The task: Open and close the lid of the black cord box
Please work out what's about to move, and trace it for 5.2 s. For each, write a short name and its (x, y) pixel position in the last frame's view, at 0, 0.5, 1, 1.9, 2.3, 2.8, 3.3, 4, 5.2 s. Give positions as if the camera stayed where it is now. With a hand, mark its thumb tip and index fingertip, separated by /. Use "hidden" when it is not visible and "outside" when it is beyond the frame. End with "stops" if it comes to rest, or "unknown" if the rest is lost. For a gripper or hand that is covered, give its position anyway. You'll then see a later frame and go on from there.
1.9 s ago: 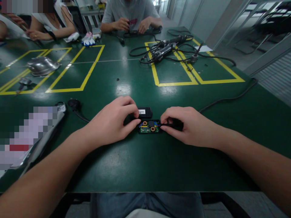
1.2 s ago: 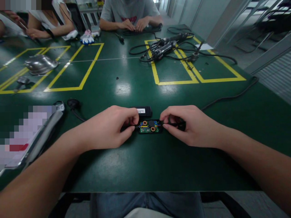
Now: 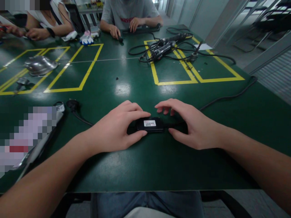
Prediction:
black box lid with white label: (150, 124) (150, 125) (148, 115) (138, 109) (138, 109) (138, 109) (151, 126) (151, 126) (139, 109)
left hand: (144, 130)/(151, 118) (144, 133)/(150, 123) (145, 123)/(147, 113) (140, 128)/(136, 132) (138, 128)/(135, 133) (136, 114)/(140, 105) (147, 135)/(154, 123) (148, 133)/(150, 123) (140, 126)/(137, 130)
right hand: (168, 129)/(155, 113) (159, 132)/(156, 124) (160, 133)/(155, 117) (161, 126)/(162, 128) (161, 126)/(163, 129) (161, 126)/(163, 129) (158, 134)/(156, 122) (158, 134)/(155, 120) (162, 125)/(162, 128)

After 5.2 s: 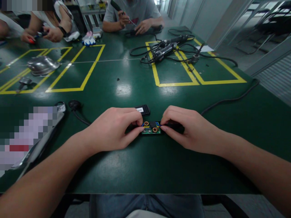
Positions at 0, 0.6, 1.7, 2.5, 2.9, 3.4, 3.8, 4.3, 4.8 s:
black box lid with white label: (140, 110) (140, 110) (139, 111) (152, 128) (152, 128) (150, 118) (142, 114) stops
black corded box with circuit board: (151, 128) (151, 129) (151, 130) (152, 134) (153, 135) (151, 131) stops
left hand: (141, 128)/(138, 131) (137, 131)/(138, 133) (138, 117)/(140, 109) (146, 136)/(154, 126) (146, 135)/(152, 128) (146, 126)/(151, 116) (140, 118)/(140, 113) (139, 130)/(137, 133) (137, 129)/(136, 134)
right hand: (162, 127)/(163, 130) (163, 129)/(163, 131) (164, 128)/(164, 131) (163, 134)/(160, 126) (161, 135)/(162, 128) (160, 135)/(158, 118) (162, 129)/(162, 127) (162, 128)/(164, 131) (164, 127)/(165, 131)

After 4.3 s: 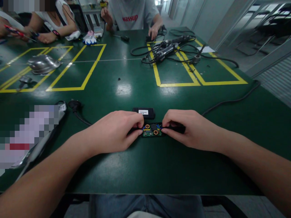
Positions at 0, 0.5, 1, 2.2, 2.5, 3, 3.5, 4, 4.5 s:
black box lid with white label: (144, 113) (144, 113) (144, 113) (153, 128) (153, 129) (154, 125) (143, 114) stops
left hand: (140, 131)/(138, 134) (138, 129)/(137, 134) (140, 122)/(142, 124) (147, 136)/(155, 127) (146, 136)/(154, 127) (147, 132)/(153, 122) (140, 122)/(141, 118) (138, 130)/(139, 133) (141, 126)/(142, 128)
right hand: (163, 129)/(166, 131) (165, 128)/(166, 132) (164, 128)/(164, 131) (163, 135)/(162, 128) (163, 136)/(162, 129) (163, 134)/(160, 120) (164, 130)/(164, 132) stops

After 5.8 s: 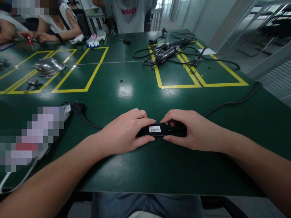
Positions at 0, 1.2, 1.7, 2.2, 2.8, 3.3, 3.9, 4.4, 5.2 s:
black box lid with white label: (155, 130) (144, 113) (144, 113) (144, 113) (146, 113) (155, 128) (155, 128) (155, 128) (148, 114)
black corded box with circuit board: (156, 136) (154, 130) (154, 130) (155, 129) (154, 130) (155, 134) (155, 134) (155, 134) (153, 130)
left hand: (152, 138)/(156, 125) (142, 131)/(140, 132) (139, 130)/(139, 134) (141, 127)/(140, 131) (144, 120)/(146, 111) (150, 135)/(156, 128) (149, 136)/(156, 125) (150, 136)/(157, 125) (143, 120)/(143, 114)
right hand: (164, 137)/(162, 129) (166, 130)/(167, 131) (166, 129)/(167, 131) (168, 128)/(166, 132) (168, 129)/(167, 131) (170, 135)/(160, 124) (164, 136)/(162, 129) (163, 137)/(162, 129) (163, 135)/(161, 118)

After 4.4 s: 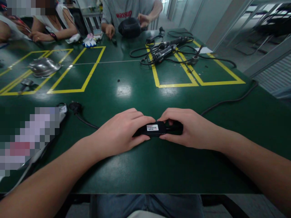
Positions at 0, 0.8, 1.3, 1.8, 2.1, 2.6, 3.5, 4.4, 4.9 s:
black box lid with white label: (152, 128) (145, 113) (142, 113) (143, 113) (143, 113) (143, 113) (143, 113) (153, 128) (153, 128)
left hand: (147, 136)/(154, 124) (140, 119)/(140, 114) (138, 118)/(139, 113) (138, 117)/(139, 114) (140, 130)/(138, 131) (138, 129)/(139, 132) (138, 127)/(139, 133) (149, 136)/(155, 124) (148, 135)/(154, 124)
right hand: (161, 136)/(160, 128) (161, 134)/(159, 117) (162, 132)/(161, 125) (163, 132)/(163, 127) (164, 131)/(166, 132) (166, 129)/(167, 131) (166, 128)/(168, 133) (163, 136)/(160, 129) (162, 136)/(161, 130)

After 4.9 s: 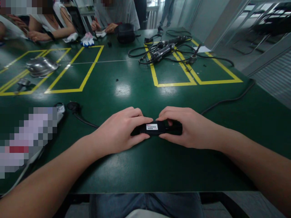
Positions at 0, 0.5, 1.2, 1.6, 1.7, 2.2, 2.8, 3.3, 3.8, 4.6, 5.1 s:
black box lid with white label: (152, 127) (149, 119) (150, 121) (148, 122) (149, 122) (141, 111) (141, 112) (141, 112) (141, 112) (149, 123) (149, 124)
black corded box with circuit board: (152, 133) (150, 126) (151, 128) (149, 129) (150, 128) (148, 125) (149, 125) (149, 125) (150, 125) (150, 129) (150, 130)
left hand: (147, 134)/(153, 124) (145, 124)/(147, 114) (146, 126)/(150, 116) (144, 128)/(150, 117) (144, 127)/(150, 116) (137, 115)/(139, 108) (136, 126)/(136, 128) (134, 125)/(136, 127) (136, 124)/(136, 129) (146, 128)/(151, 119) (146, 131)/(152, 121)
right hand: (161, 135)/(159, 129) (160, 131)/(157, 110) (164, 128)/(164, 126) (164, 126)/(163, 125) (163, 126)/(162, 125) (162, 126)/(161, 126) (161, 125)/(161, 126) (164, 124)/(163, 126) (163, 125)/(165, 128) (167, 128)/(159, 117) (160, 132)/(157, 124)

